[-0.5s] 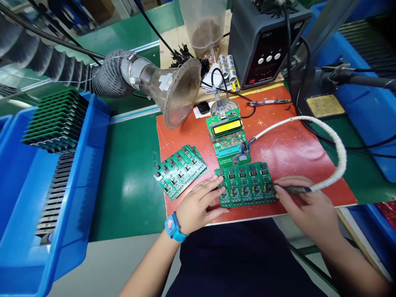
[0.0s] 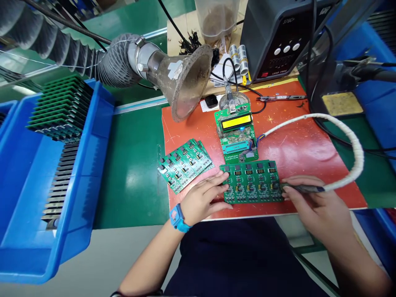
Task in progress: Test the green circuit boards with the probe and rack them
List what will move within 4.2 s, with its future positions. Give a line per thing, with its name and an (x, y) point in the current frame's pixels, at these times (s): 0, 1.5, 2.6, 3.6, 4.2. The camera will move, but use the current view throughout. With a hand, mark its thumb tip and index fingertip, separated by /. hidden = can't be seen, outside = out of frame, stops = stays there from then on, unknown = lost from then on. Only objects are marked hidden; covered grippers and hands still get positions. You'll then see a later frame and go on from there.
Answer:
test probe with white wrapped cable: (309, 189) (309, 188) (309, 187) (297, 189) (292, 188)
left hand: (232, 210)/(231, 187) (240, 210)/(236, 183) (239, 208)/(237, 186) stops
right hand: (288, 188)/(287, 185) (287, 187)/(287, 185) (287, 187)/(287, 184) (278, 189)/(277, 185) (274, 186)/(274, 184)

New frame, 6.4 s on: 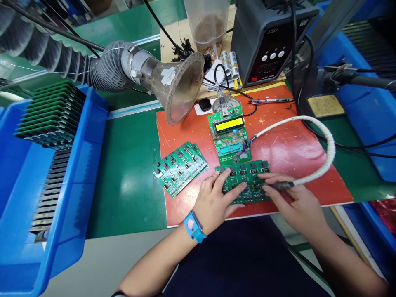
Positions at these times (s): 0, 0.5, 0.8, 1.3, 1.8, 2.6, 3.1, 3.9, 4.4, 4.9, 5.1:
test probe with white wrapped cable: (283, 186) (284, 186) (284, 186) (290, 187) (275, 189) (268, 189) (268, 189) (269, 188) stops
left hand: (244, 205)/(244, 184) (243, 205)/(243, 183) (230, 204)/(227, 182) (221, 196)/(224, 189) (222, 196)/(224, 189) (202, 141)/(202, 128) unknown
right hand: (266, 187)/(265, 184) (266, 187)/(265, 184) (267, 186)/(266, 184) (267, 187)/(267, 183) (258, 190)/(256, 188) (253, 190)/(252, 186) stops

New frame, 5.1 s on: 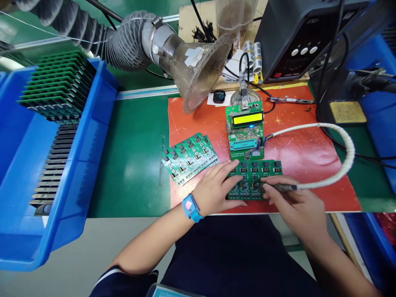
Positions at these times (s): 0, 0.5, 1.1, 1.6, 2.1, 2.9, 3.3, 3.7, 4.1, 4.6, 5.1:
test probe with white wrapped cable: (285, 187) (284, 190) (274, 190) (271, 188) (272, 188) (267, 186) (268, 187) (270, 188) (271, 188) (273, 188) (263, 190)
left hand: (249, 207)/(242, 178) (249, 206)/(242, 177) (249, 206)/(241, 178) (249, 206)/(241, 178) (245, 209)/(239, 183) (232, 199)/(227, 188) (232, 200)/(229, 186) (237, 207)/(229, 187) (238, 205)/(230, 186) (240, 208)/(232, 187) (238, 205)/(232, 187)
right hand: (267, 186)/(265, 186) (265, 187)/(265, 187) (257, 186)/(257, 186) (256, 184)/(253, 185) (256, 185)/(253, 189) (256, 184)/(252, 185) (256, 185)/(252, 184) (256, 185)/(254, 186) (256, 185)/(253, 186) (257, 186)/(255, 185) (246, 188)/(245, 185)

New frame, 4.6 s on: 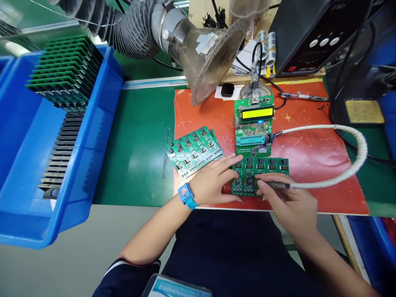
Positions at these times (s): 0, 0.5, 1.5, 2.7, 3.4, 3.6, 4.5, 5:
test probe with white wrapped cable: (279, 186) (268, 187) (264, 187) (264, 185) (264, 186) (264, 186) (327, 195) (324, 187)
green circuit board panel: (260, 177) (260, 177) (260, 176) (261, 177) (260, 177) (260, 177) (250, 174) (194, 153)
left hand: (243, 204)/(236, 182) (241, 201)/(236, 183) (241, 201)/(236, 182) (241, 200)/(246, 165) (248, 200)/(244, 167) (247, 199)/(244, 167) (240, 202)/(236, 167) (199, 176)/(188, 150)
right hand: (262, 183)/(260, 182) (251, 184)/(250, 181) (249, 183)/(247, 181) (249, 182)/(246, 181) (249, 182)/(248, 181) (249, 182)/(248, 181) (293, 191)/(295, 185) (302, 180)/(301, 177)

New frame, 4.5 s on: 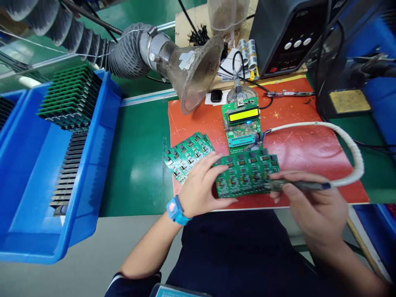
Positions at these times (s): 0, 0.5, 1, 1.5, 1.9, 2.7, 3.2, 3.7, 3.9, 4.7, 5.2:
test probe with white wrapped cable: (312, 186) (314, 178) (310, 177) (310, 177) (311, 177) (311, 177) (311, 177) (311, 177) (310, 176) (299, 178) (294, 179)
green circuit board panel: (243, 173) (189, 158) stops
left hand: (235, 201)/(227, 168) (195, 180)/(181, 156) (235, 197)/(237, 174) (235, 198)/(235, 178) (237, 200)/(235, 176) (250, 196)/(252, 176) (244, 197)/(242, 177) stops
right hand: (282, 185)/(283, 179) (293, 174)/(293, 171) (286, 175)/(287, 172) (288, 175)/(289, 175) (287, 175)/(289, 175) (287, 175)/(289, 176) (288, 175)/(289, 176) (287, 175)/(289, 175) (287, 175)/(289, 175) (278, 178)/(275, 174) (274, 179)/(273, 174)

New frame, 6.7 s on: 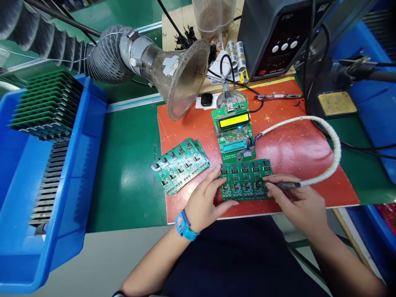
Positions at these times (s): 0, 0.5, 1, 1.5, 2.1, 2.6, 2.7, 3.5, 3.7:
test probe with white wrapped cable: (289, 185) (288, 185) (289, 185) (289, 185) (284, 186) (270, 184) (267, 184) (268, 174) (267, 179)
left hand: (237, 205)/(227, 179) (225, 191)/(225, 186) (235, 209)/(226, 183) (233, 206)/(226, 184) (233, 205)/(227, 184) stops
right hand: (270, 184)/(268, 182) (269, 184)/(267, 182) (269, 184)/(267, 182) (270, 183)/(268, 183) (265, 186)/(263, 182) (254, 185)/(252, 183) (253, 185)/(251, 182) (252, 184)/(253, 182) (255, 186)/(254, 184)

